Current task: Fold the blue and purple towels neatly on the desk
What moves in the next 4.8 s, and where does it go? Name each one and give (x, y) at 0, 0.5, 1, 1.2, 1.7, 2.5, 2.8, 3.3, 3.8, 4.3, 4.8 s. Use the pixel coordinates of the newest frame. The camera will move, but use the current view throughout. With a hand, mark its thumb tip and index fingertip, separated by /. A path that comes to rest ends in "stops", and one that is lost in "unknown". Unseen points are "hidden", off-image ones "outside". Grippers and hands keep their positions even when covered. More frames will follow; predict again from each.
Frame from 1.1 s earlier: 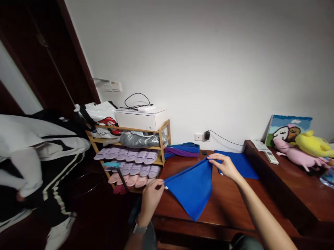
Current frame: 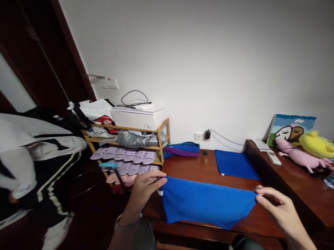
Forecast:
blue towel with white tag: (208, 203) (198, 196) (196, 190) (196, 190) stops
left hand: (166, 179)/(164, 175) (186, 168)/(182, 169) (184, 165)/(185, 165) (191, 174)/(193, 170) (191, 173)/(192, 167) (190, 172)/(190, 166) (190, 187)/(190, 178) (194, 198)/(195, 188) (186, 200)/(186, 189) (187, 202)/(186, 191) (194, 200)/(194, 190)

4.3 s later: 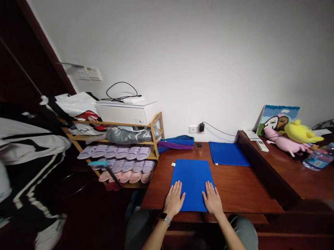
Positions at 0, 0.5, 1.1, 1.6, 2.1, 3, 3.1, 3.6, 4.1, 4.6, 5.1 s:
blue towel with white tag: (192, 183) (192, 183) (192, 183) (192, 183) (192, 183) (192, 183) (192, 183) (192, 184) (189, 187) (199, 189) (202, 188)
left hand: (183, 192)/(182, 182) (189, 190)/(190, 181) (187, 183)/(186, 175) (176, 183)/(174, 175) (184, 179)/(183, 171) (178, 173)/(178, 166) (184, 172)/(184, 165) (179, 166)/(178, 160) (171, 175)/(170, 172) (171, 185)/(170, 190) (188, 164)/(187, 166)
right hand: (203, 192)/(205, 183) (193, 188)/(195, 180) (199, 183)/(202, 176) (206, 184)/(210, 177) (202, 179)/(206, 173) (204, 172)/(208, 167) (198, 169)/(201, 164) (205, 166)/(208, 161) (199, 189)/(201, 181) (224, 182)/(224, 177) (226, 179)/(226, 182)

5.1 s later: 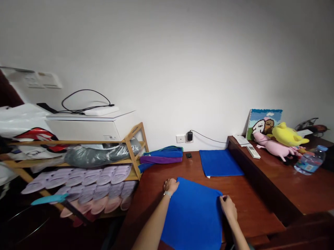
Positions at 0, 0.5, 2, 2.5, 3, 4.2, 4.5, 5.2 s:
blue towel with white tag: (194, 212) (200, 210) (218, 160) (221, 165) stops
blue towel with white tag: (165, 153) (165, 153) (165, 153) (165, 153) (163, 156) (151, 172) (190, 197) (175, 232)
left hand: (178, 182)/(177, 184) (184, 181)/(179, 178) (202, 182)/(205, 175) (149, 196)/(150, 190) (149, 199)/(151, 191) (172, 191)/(159, 177) (170, 194)/(173, 187) (159, 197)/(161, 191)
right hand: (221, 195)/(221, 198) (226, 189)/(225, 190) (238, 171)/(238, 172) (229, 170)/(228, 171) (175, 154)/(174, 154) (168, 136)/(168, 133) (214, 148)/(200, 155) (237, 216)/(231, 209)

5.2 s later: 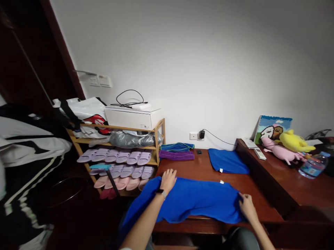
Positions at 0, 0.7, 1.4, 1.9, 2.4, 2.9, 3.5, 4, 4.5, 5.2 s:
blue towel with white tag: (190, 199) (194, 203) (200, 200) (203, 196) stops
left hand: (176, 177)/(178, 173) (163, 190)/(163, 184) (164, 183)/(164, 176) (167, 178)/(166, 172) (165, 182)/(163, 174) (171, 184)/(170, 175) (171, 180)/(169, 173) (171, 179)/(169, 172) (197, 181)/(197, 175) (171, 176)/(168, 170)
right hand: (240, 201)/(235, 196) (224, 195)/(220, 191) (231, 191)/(232, 186) (231, 186)/(234, 181) (224, 182)/(226, 176) (185, 184)/(187, 177) (234, 184)/(236, 179) (234, 182)/(236, 177) (199, 182)/(199, 176) (237, 182)/(239, 178)

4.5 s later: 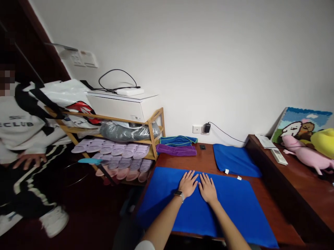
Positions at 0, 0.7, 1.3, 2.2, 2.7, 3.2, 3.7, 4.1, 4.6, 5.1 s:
blue towel with white tag: (204, 203) (204, 203) (204, 203) (204, 203) (204, 203) (204, 203) (204, 203) (201, 197) (199, 192) (200, 202)
left hand: (197, 181)/(198, 173) (168, 173)/(166, 165) (198, 189)/(199, 180) (174, 194)/(175, 184) (156, 201)/(155, 189) (156, 198)/(157, 187) (175, 190)/(176, 180) (198, 197)/(200, 193) unknown
right hand: (199, 182)/(200, 174) (243, 186)/(246, 180) (206, 189)/(205, 180) (229, 194)/(230, 185) (242, 214)/(242, 201) (246, 210)/(246, 200) (240, 199)/(241, 190) (251, 183)/(248, 181) (246, 177)/(247, 180) (241, 172)/(238, 172)

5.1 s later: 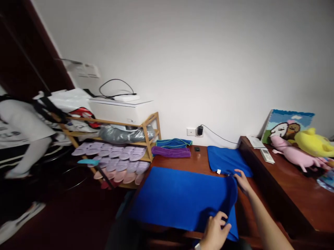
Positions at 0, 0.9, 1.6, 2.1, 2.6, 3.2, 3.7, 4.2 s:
blue towel with white tag: (188, 199) (162, 203) (158, 200) (152, 190) (180, 220) (180, 201) (183, 195) (185, 194)
left hand: (229, 227)/(228, 219) (128, 220)/(131, 221) (125, 217)/(129, 221) (123, 183)/(126, 181) unknown
right hand: (232, 172)/(229, 173) (153, 174)/(151, 174) (151, 169)/(153, 169) (191, 166)/(192, 164) (224, 188)/(224, 184) (210, 168)/(211, 170) (203, 167)/(203, 168) (191, 203)/(193, 193)

